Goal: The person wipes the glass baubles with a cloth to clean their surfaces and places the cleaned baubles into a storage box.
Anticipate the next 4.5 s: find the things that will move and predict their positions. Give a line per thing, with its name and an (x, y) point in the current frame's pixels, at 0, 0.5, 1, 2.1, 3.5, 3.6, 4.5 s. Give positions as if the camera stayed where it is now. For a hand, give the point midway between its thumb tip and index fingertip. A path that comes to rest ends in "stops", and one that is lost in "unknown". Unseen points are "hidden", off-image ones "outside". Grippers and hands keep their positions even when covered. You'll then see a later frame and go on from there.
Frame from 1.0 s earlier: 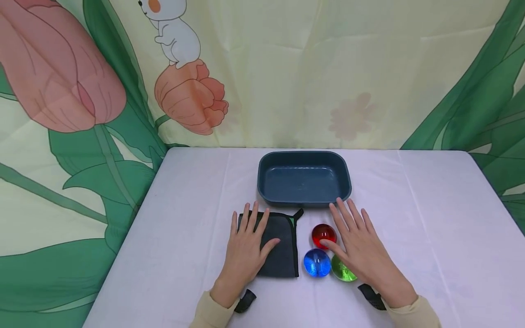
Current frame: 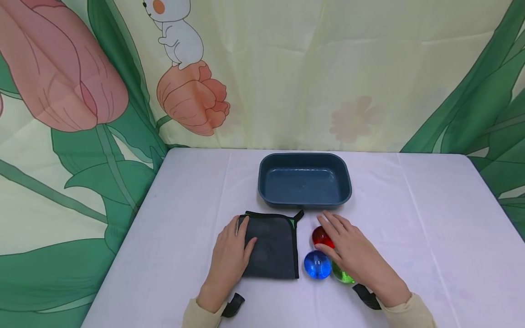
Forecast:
red glass ball: (324, 238) (324, 238) (324, 238) (324, 231) (320, 224) (319, 225) (301, 229)
left hand: (254, 229) (249, 232) (246, 233) (246, 238) (246, 228) (247, 228) (260, 231)
right hand: (321, 235) (320, 237) (320, 237) (323, 236) (320, 229) (319, 230) (300, 235)

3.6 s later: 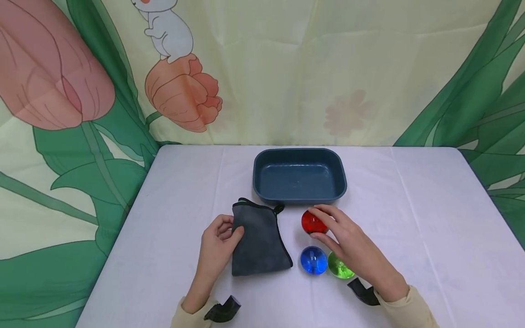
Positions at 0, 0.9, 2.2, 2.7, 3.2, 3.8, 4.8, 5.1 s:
dark gray cleaning cloth: (259, 239) (267, 242) (280, 240) stops
red glass ball: (315, 221) (297, 226) (296, 226) (295, 226) (294, 228) stops
left hand: (242, 226) (256, 229) (276, 238) (283, 238) (286, 236) (288, 233) stops
right hand: (315, 227) (296, 232) (293, 231) (293, 231) (293, 231) (291, 231) (295, 232) (300, 233)

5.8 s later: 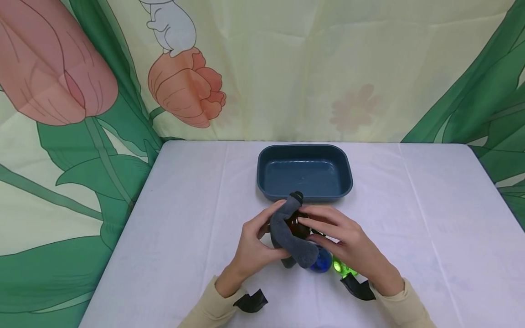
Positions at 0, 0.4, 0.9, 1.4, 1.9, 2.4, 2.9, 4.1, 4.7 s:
right hand: (308, 232) (310, 233) (308, 228) (308, 230) (308, 224) (307, 219) (307, 220) (308, 220) (306, 224)

